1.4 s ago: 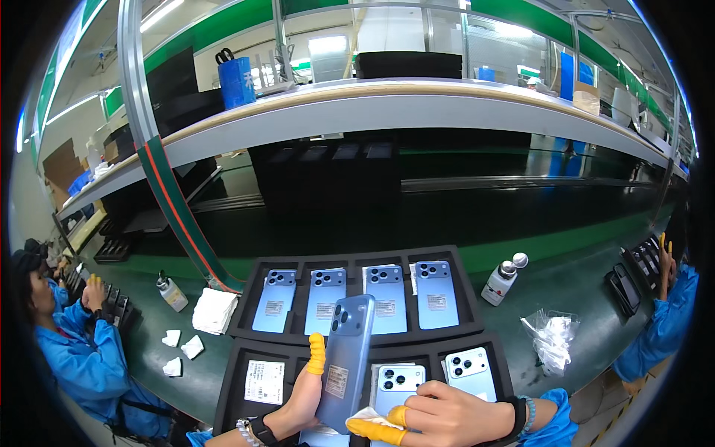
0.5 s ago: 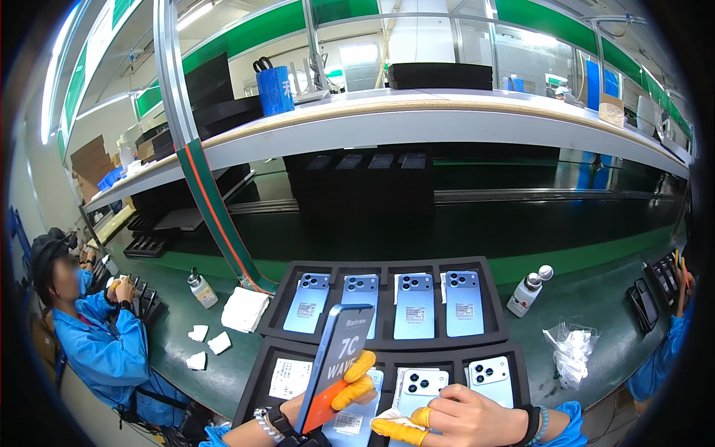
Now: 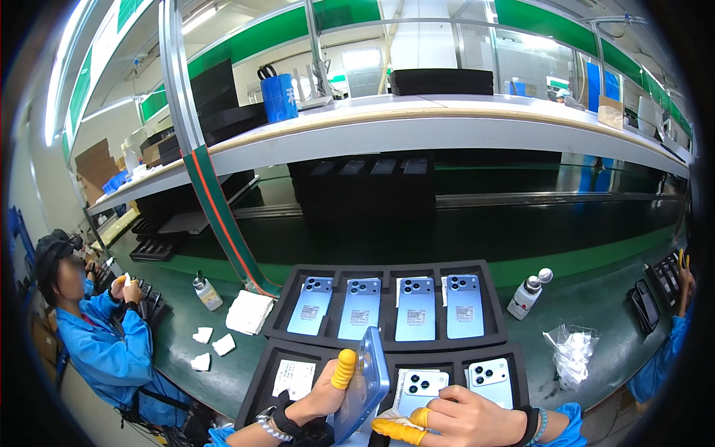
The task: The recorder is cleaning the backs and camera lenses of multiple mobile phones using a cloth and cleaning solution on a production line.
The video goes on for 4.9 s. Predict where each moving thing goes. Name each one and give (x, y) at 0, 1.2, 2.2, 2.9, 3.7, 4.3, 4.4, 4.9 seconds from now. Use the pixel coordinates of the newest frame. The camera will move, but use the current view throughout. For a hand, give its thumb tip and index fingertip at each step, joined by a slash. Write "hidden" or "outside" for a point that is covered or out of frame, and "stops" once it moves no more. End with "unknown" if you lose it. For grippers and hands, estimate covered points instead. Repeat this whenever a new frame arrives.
blue smartphone: (363, 383) (346, 338) (361, 344) (336, 360) (337, 362) (288, 380) (284, 386) (302, 295)
small white cleaning cloth: (392, 418) (389, 415) (386, 414) (538, 264) (543, 276) stops
left hand: (345, 358)/(369, 375) (321, 322)/(334, 321) (366, 346)/(348, 349) (341, 347)/(331, 348) (343, 352)/(330, 353) (286, 370)/(287, 369) (283, 375)/(283, 373) (257, 378)/(226, 377)
right hand: (425, 437)/(408, 425) (422, 433)/(388, 421) (420, 432)/(385, 419) (553, 279)/(550, 269) (542, 291)/(545, 274) (514, 326)/(516, 304) (512, 331)/(512, 311) (528, 392)/(536, 392)

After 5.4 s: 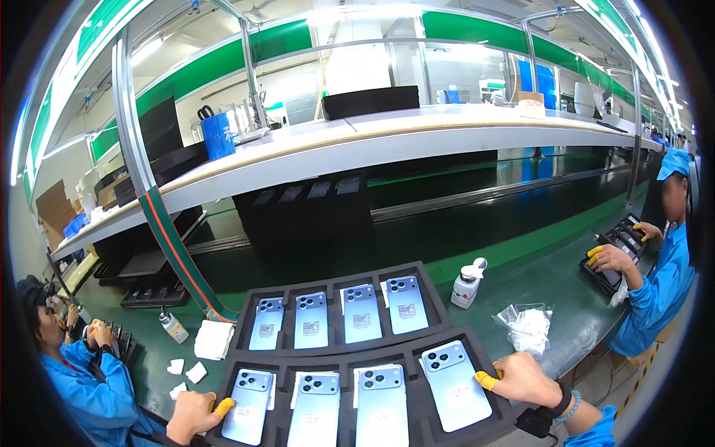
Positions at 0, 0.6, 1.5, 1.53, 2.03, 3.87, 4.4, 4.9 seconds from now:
black foam tray of phones: (349, 405) (330, 304) stops
left hand: (231, 407)/(209, 409) (242, 313)/(227, 318) (229, 330)/(220, 322) (234, 328)/(225, 318) (368, 363)/(366, 352) (374, 372)/(365, 360) (407, 427)/(413, 412) (422, 436)/(424, 420)
right hand: (480, 379)/(502, 380) (424, 286)/(437, 287) (434, 295)/(449, 296) (435, 295)/(450, 296) (441, 417)/(447, 403) (448, 419)/(438, 415) (445, 419)/(443, 408) (456, 412)/(455, 403)

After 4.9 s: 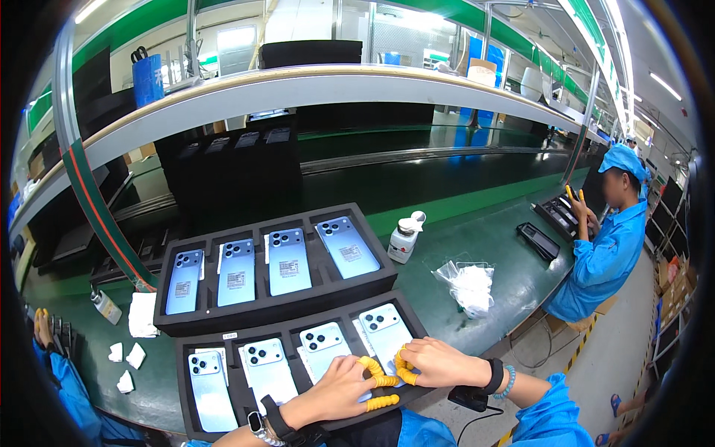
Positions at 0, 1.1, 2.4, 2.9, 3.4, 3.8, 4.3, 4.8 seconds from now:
left hand: (381, 401)/(378, 383) (379, 399)/(390, 376) (308, 334)/(311, 326) (291, 315)/(293, 303) (291, 314)/(293, 305) (294, 318)/(297, 308) (309, 424)/(329, 419) (326, 426)/(345, 420)
right hand: (410, 372)/(407, 363) (411, 284)/(411, 276) (347, 394)/(338, 386) (344, 404)/(339, 393) (339, 408)/(335, 396) (351, 402)/(342, 392) (347, 401)/(332, 390) (354, 389)/(345, 374)

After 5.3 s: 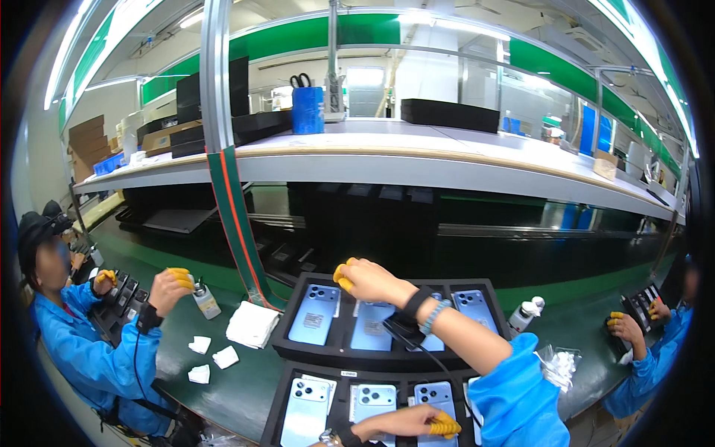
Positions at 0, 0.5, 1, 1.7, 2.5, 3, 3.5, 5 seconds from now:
left hand: (435, 430)/(450, 426) (418, 420)/(429, 411) (427, 424)/(435, 414) (432, 423)/(436, 420) (402, 370)/(408, 367) (406, 375)/(410, 372) (410, 379)/(414, 376) (409, 389)/(417, 385)
right hand: (347, 284)/(342, 277) (290, 287)/(293, 280) (304, 289)/(304, 280) (375, 255)/(374, 248) outside/(418, 440) outside (433, 444)/(416, 441) (437, 446)/(431, 436)

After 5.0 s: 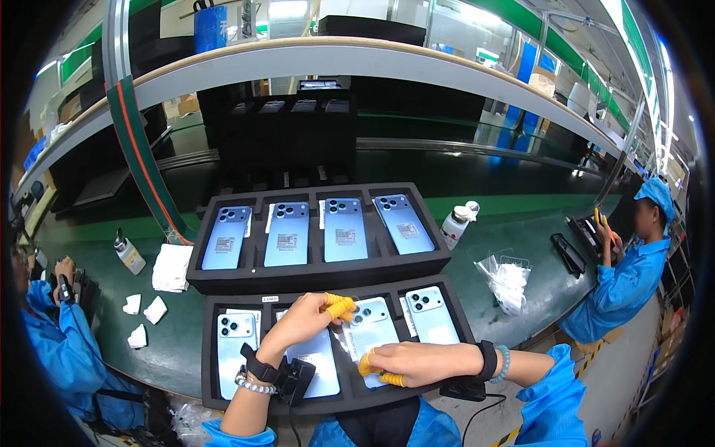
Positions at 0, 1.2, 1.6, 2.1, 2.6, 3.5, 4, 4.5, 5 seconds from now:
clear plastic protective film: (364, 332) (363, 322) (362, 326) (364, 322) (371, 317) (307, 335) (305, 337) (309, 341) (312, 340)
left hand: (338, 312)/(348, 306) (351, 348)/(357, 351) (341, 389)/(365, 386) (349, 383)/(373, 377) (362, 386)/(370, 370) (290, 304)/(299, 306) (273, 292)/(282, 291) stops
right hand: (385, 377)/(375, 365) (388, 370)/(376, 363) (390, 381)/(375, 365) (388, 365)/(385, 354) (390, 305)/(399, 297) (319, 379)/(305, 368) (312, 384)/(296, 372) (318, 394)/(289, 383) (305, 386)/(284, 384)

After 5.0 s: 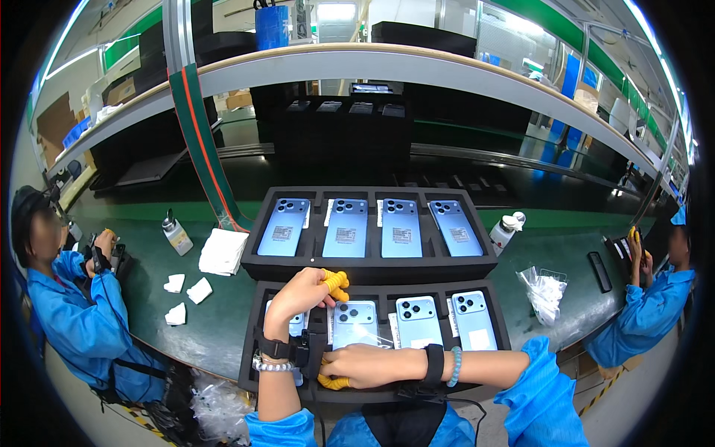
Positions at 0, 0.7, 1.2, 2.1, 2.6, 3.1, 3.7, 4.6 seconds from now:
clear plastic protective film: (357, 333) (361, 366) (363, 339) (380, 286) (294, 311) (277, 333) (282, 324) (284, 324)
left hand: (328, 284)/(338, 284) (337, 291)/(351, 291) (310, 380)/(305, 373) (353, 387)/(349, 382) (335, 398)/(327, 396) (333, 384)/(296, 372) (233, 394)/(227, 383) (245, 393)/(235, 381)
right hand: (343, 377)/(323, 373) (356, 365)/(340, 356) (358, 379)/(340, 366) (383, 264)/(392, 252) (280, 355)/(264, 340) (271, 333)/(269, 320) (273, 370)/(266, 360) (267, 371)/(265, 363)

